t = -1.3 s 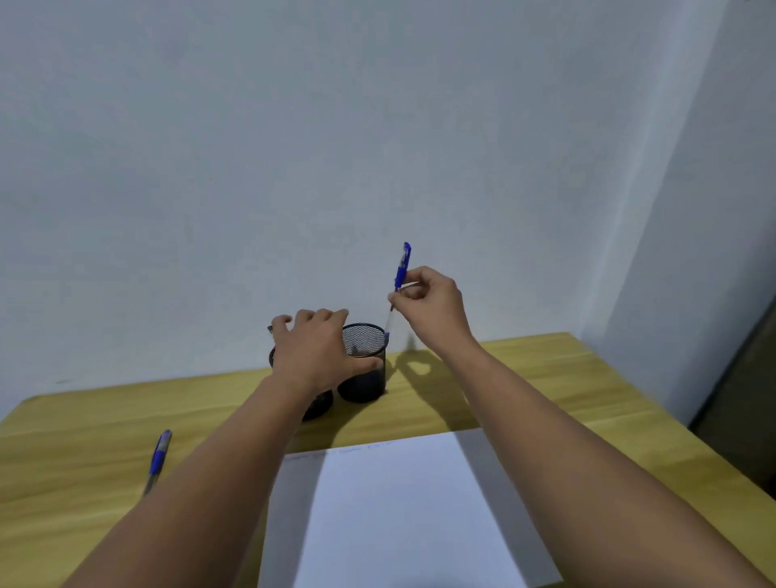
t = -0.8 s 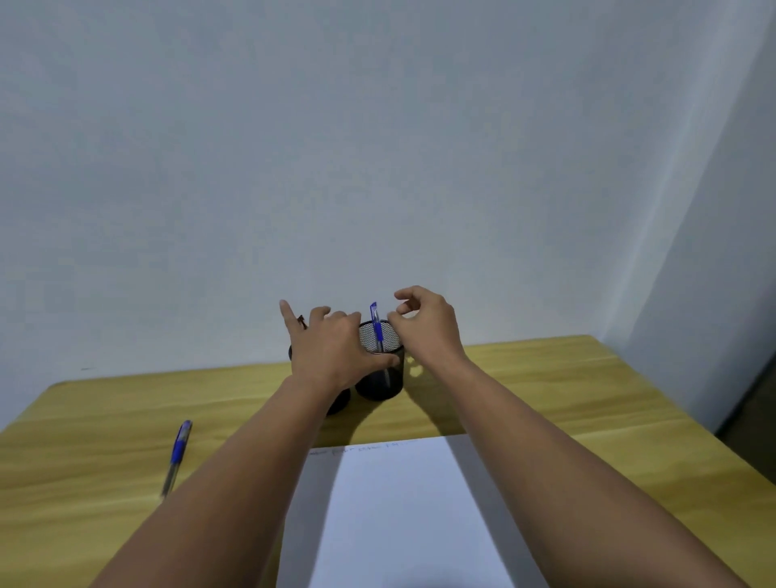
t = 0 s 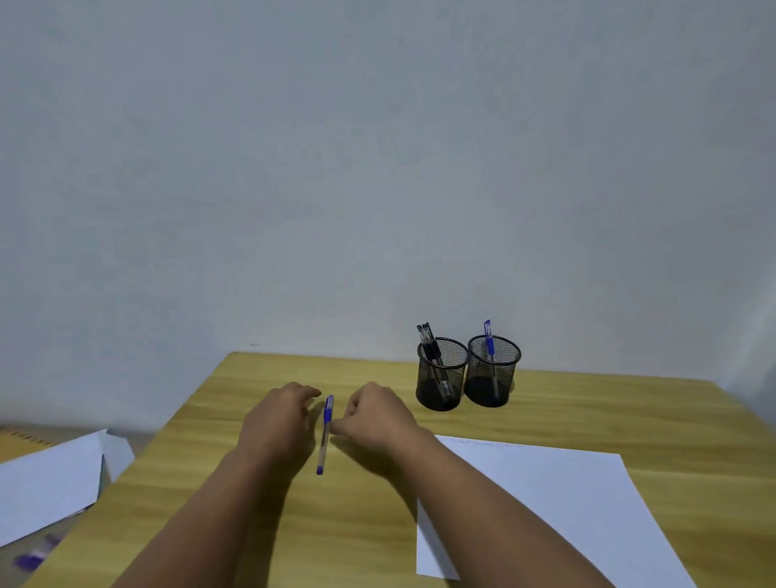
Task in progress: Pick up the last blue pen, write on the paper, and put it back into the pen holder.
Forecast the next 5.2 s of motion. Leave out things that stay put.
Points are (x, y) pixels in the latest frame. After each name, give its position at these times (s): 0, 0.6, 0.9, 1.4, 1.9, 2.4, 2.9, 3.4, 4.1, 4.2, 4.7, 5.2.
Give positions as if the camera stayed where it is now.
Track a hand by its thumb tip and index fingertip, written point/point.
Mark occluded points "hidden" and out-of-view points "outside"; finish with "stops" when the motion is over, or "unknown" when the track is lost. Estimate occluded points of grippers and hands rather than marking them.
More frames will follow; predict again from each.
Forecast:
blue pen: (325, 434) (356, 400) (443, 344) (501, 347) (613, 359) (624, 398) (587, 426) (570, 437) (569, 439) (572, 438) stops
blue pen cap: (330, 404) (325, 395) (407, 361) (473, 368) (427, 426) (375, 429) (374, 438) stops
left hand: (314, 405)/(320, 388) (328, 398)/(333, 390) (404, 367)/(407, 366) (476, 370)/(479, 391) (424, 433)/(420, 456) (362, 440)/(359, 427) (460, 507)/(434, 428) stops
right hand: (330, 430)/(350, 432) (365, 402)/(370, 409) (427, 344)/(420, 357) (492, 340)/(478, 361) (601, 356)/(583, 362) (593, 382)/(590, 396) (545, 408)/(561, 442) (537, 429)/(554, 457) (539, 433)/(553, 460) (541, 432)/(557, 460) (549, 436)/(568, 460) (553, 431)/(565, 458)

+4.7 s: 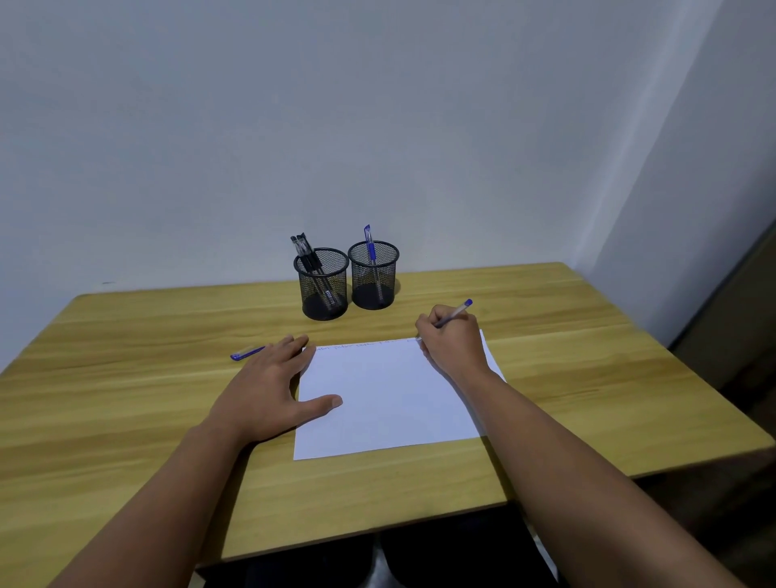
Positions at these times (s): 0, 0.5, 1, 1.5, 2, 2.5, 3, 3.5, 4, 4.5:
blue pen: (445, 320) (446, 321) (448, 320) (480, 300) (443, 281) (370, 318) (374, 319) (387, 305) (397, 224) (381, 245)
blue pen cap: (247, 354) (247, 354) (247, 354) (247, 354) (251, 351) (303, 320) (329, 321) (352, 283) (402, 187) (378, 217)
left hand: (336, 398)/(314, 340) (336, 397)/(315, 339) (336, 397)/(315, 338) (338, 401)/(317, 339) (237, 359)/(234, 359) (289, 325)/(295, 324) (313, 321)/(322, 322) (344, 275)/(347, 271) (391, 277)/(351, 245) (387, 273)/(357, 266)
right hand: (423, 324)/(439, 342) (424, 319)/(435, 340) (433, 323)/(447, 338) (447, 283)/(452, 307) (436, 264)/(434, 279) (373, 322)/(369, 317) (379, 322)/(378, 318) (388, 307)/(379, 298) (396, 226)/(399, 214) (379, 234)/(382, 227)

